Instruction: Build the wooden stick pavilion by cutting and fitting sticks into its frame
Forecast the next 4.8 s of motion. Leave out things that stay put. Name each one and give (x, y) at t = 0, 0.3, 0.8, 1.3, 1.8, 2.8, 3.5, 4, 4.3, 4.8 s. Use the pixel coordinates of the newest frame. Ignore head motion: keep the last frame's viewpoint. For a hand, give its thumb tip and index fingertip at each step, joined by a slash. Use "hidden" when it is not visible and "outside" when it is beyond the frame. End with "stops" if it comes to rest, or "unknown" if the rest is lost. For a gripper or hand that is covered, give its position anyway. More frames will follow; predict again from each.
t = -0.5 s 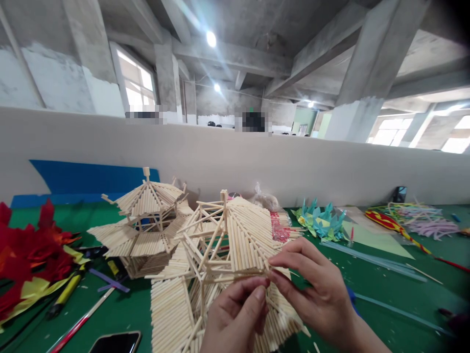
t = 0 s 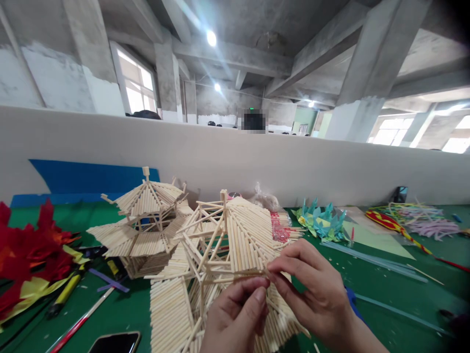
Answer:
short wooden stick piece: (266, 272) (265, 272) (270, 270) (265, 271) (265, 270) (265, 271) (389, 288) (404, 343) hidden hidden
right hand: (277, 276)/(270, 274) (277, 278)/(270, 276) (282, 276)/(275, 269) (276, 278)/(266, 270) (277, 276)/(265, 268) (275, 276)/(264, 268) (397, 290)/(390, 293) (415, 350)/(421, 348) outside (348, 352)/(339, 342)

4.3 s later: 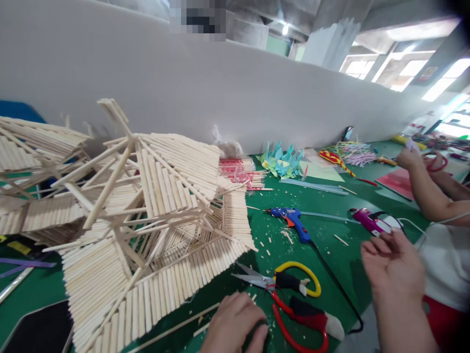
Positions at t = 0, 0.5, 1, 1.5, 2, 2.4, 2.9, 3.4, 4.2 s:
clear and red plastic wrapper: hidden hidden (237, 334) (231, 343) outside outside stops
left hand: (257, 324)/(266, 327) (240, 318)/(249, 314) (226, 323)/(234, 314) (219, 336)/(223, 317) outside (241, 322)/(248, 324) (252, 272)/(258, 281) (261, 282)/(262, 272) (236, 292)/(238, 293)
right hand: (383, 232)/(384, 238) (286, 253)/(281, 249) (293, 247)/(291, 224) (279, 250)/(274, 229) (280, 258)/(278, 220) (280, 256)/(279, 229) (283, 266)/(276, 244) (266, 272)/(257, 254) (309, 239)/(311, 224)

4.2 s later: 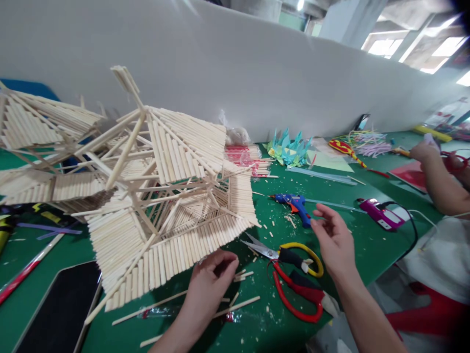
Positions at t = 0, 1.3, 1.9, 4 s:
left hand: (239, 263)/(240, 264) (196, 267)/(192, 268) (183, 285)/(192, 279) (197, 199)/(202, 210)
right hand: (310, 220)/(314, 207) (259, 261)/(249, 259) (206, 294)/(208, 297) (211, 184)/(193, 173)

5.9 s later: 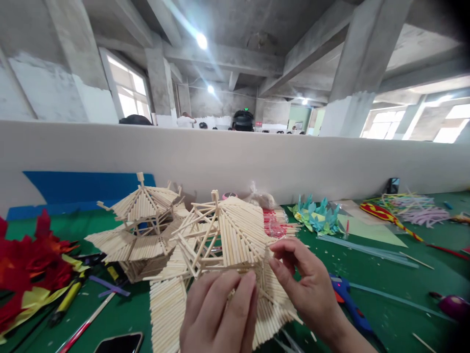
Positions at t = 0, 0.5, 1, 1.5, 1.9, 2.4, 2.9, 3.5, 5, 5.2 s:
short wooden stick piece: (267, 255) (262, 255) (263, 255) (262, 259) (262, 257) (260, 255) (260, 256) (267, 257) (253, 262) (253, 262)
left hand: (242, 292)/(252, 273) (246, 273)/(255, 256) (252, 272)/(257, 256) (247, 267)/(253, 251) (246, 268)/(257, 257) (245, 266)/(257, 255) (246, 270)/(256, 258) (238, 302)/(251, 286) (254, 265)/(256, 269) (253, 265)/(255, 269)
right hand: (273, 261)/(271, 253) (267, 260)/(264, 264) (268, 252)/(264, 265) (269, 252)/(265, 266) (268, 252)/(266, 269) (263, 253)/(273, 267) (261, 252)/(274, 268) (272, 268)/(273, 262) (263, 265)/(254, 263) (263, 265)/(255, 264)

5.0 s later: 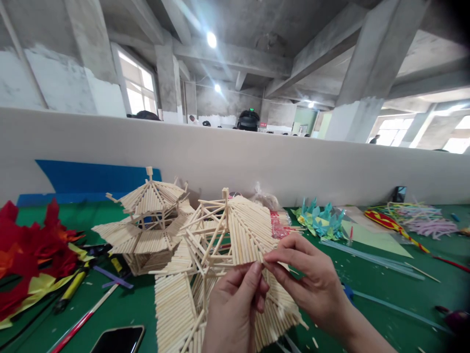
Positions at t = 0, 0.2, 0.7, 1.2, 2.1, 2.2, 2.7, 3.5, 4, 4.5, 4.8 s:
short wooden stick piece: (263, 262) (263, 262) (263, 261) (265, 264) (262, 259) (262, 260) (275, 249) (280, 246) (277, 257) (274, 255) (274, 255)
left hand: (264, 265)/(265, 269) (264, 265)/(264, 269) (264, 266)/(264, 269) (264, 266)/(264, 269) (264, 264)/(265, 269) (264, 264)/(265, 269) (266, 267)/(266, 267) (271, 308)/(276, 306) (268, 269)/(273, 257) (268, 278)/(270, 258) (262, 270)/(268, 255)
right hand: (273, 265)/(264, 262) (273, 265)/(265, 264) (273, 264)/(266, 264) (277, 267)/(269, 254) (273, 267)/(264, 262) (274, 267)/(264, 261) (281, 255)/(278, 251) (284, 253)/(283, 250) (284, 259)/(275, 257) (278, 255)/(274, 267) (279, 254)/(274, 265)

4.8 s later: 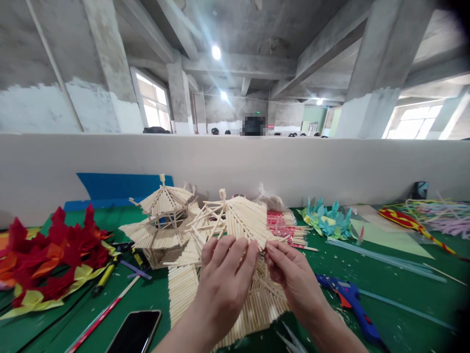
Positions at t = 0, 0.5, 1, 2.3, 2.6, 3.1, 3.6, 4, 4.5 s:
short wooden stick piece: (263, 246) (263, 246) (275, 241) (255, 248) stops
left hand: (251, 258)/(257, 246) (252, 261)/(260, 250) (250, 280)/(256, 269) (260, 249)/(259, 259) stops
right hand: (267, 245)/(264, 255) (267, 246)/(265, 256) (276, 244)/(278, 251) (257, 244)/(259, 248) (257, 243)/(259, 248) (258, 245)/(259, 249) (257, 245)/(260, 248) (257, 245)/(259, 248) (257, 242)/(258, 243)

